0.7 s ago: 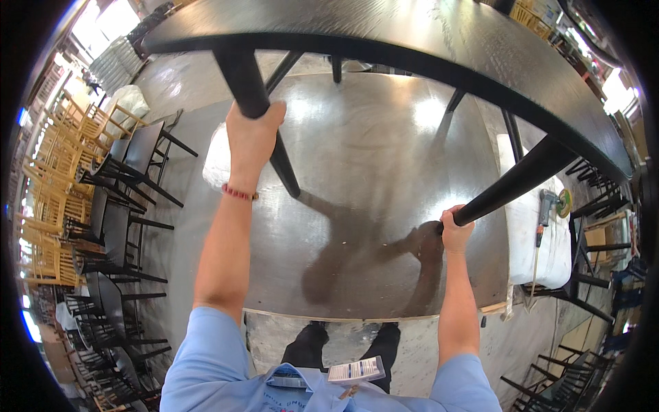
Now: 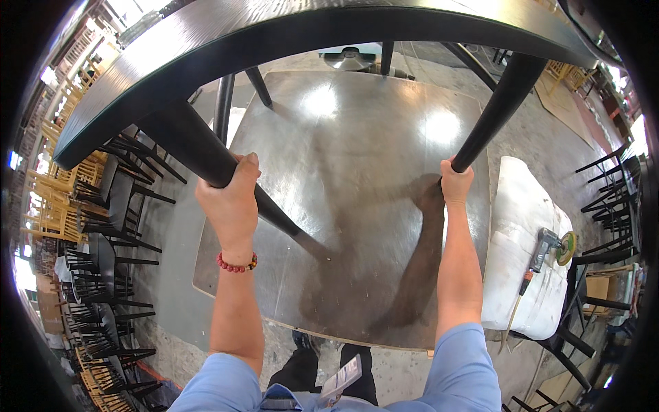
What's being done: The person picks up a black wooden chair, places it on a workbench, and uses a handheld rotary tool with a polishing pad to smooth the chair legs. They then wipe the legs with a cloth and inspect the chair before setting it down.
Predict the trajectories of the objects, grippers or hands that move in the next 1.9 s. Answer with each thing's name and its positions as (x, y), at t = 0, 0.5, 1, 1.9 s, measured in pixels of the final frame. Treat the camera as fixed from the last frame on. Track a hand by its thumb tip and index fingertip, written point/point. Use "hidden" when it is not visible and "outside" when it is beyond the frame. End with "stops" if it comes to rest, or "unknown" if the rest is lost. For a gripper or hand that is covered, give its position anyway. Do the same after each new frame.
black wooden chair: (314, 29) (298, 23) (296, 19) (292, 15)
left hand: (250, 158)/(246, 163) (257, 151)/(254, 159) stops
right hand: (446, 160)/(449, 163) (443, 146)/(446, 148) (442, 142)/(444, 143) (437, 135)/(440, 138)

